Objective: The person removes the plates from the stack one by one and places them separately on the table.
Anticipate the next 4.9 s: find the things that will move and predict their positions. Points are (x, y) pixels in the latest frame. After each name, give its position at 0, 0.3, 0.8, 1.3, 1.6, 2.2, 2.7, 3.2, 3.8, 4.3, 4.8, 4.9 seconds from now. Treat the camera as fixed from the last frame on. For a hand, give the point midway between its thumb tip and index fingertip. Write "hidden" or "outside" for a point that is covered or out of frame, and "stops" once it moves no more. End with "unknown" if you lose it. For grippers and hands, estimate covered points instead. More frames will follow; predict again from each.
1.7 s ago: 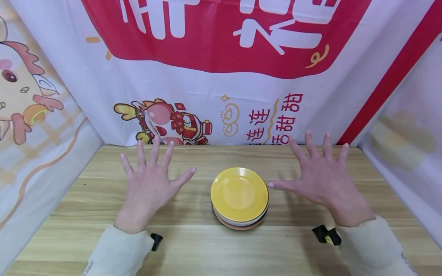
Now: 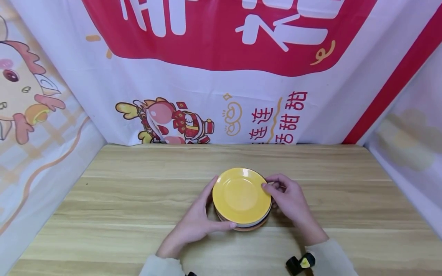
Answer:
right hand: (260, 182) (260, 181) (257, 186) (253, 189) (253, 189) (254, 186) (257, 187) (256, 187) (256, 186) (257, 184) stops

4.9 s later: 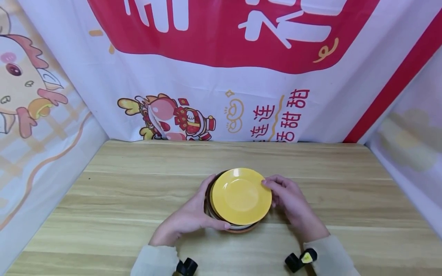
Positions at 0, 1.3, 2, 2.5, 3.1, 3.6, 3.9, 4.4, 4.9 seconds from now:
plain yellow plate: (242, 196) (244, 195) (245, 191) (248, 186) (257, 179) (273, 167) (282, 164) (300, 161) (320, 160)
right hand: (259, 180) (261, 179) (263, 177) (266, 174) (275, 171) (290, 165) (300, 165) (314, 167) (333, 166)

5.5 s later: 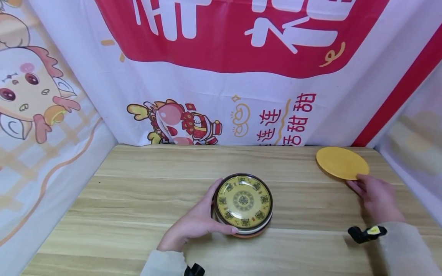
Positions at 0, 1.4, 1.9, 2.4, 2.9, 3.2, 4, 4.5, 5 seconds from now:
plain yellow plate: (343, 163) (352, 167) stops
right hand: (357, 174) (371, 179) (370, 177) (337, 156) (291, 167) (274, 176) (261, 188) stops

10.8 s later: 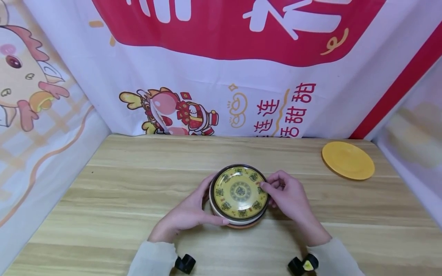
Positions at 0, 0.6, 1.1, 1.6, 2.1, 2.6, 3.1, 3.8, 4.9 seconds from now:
patterned yellow plate with dark rim: (240, 192) (240, 193) (241, 194) (242, 194) (245, 192) (246, 187) (249, 182) (256, 174) (271, 163)
right hand: (260, 183) (260, 183) (260, 184) (261, 183) (263, 180) (265, 178) (267, 176) (274, 175) (285, 171)

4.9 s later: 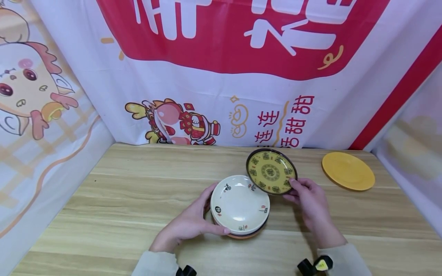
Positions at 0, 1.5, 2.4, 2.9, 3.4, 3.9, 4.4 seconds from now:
patterned yellow plate with dark rim: (271, 171) (291, 169) (295, 167) stops
right hand: (286, 180) (304, 178) (307, 177) stops

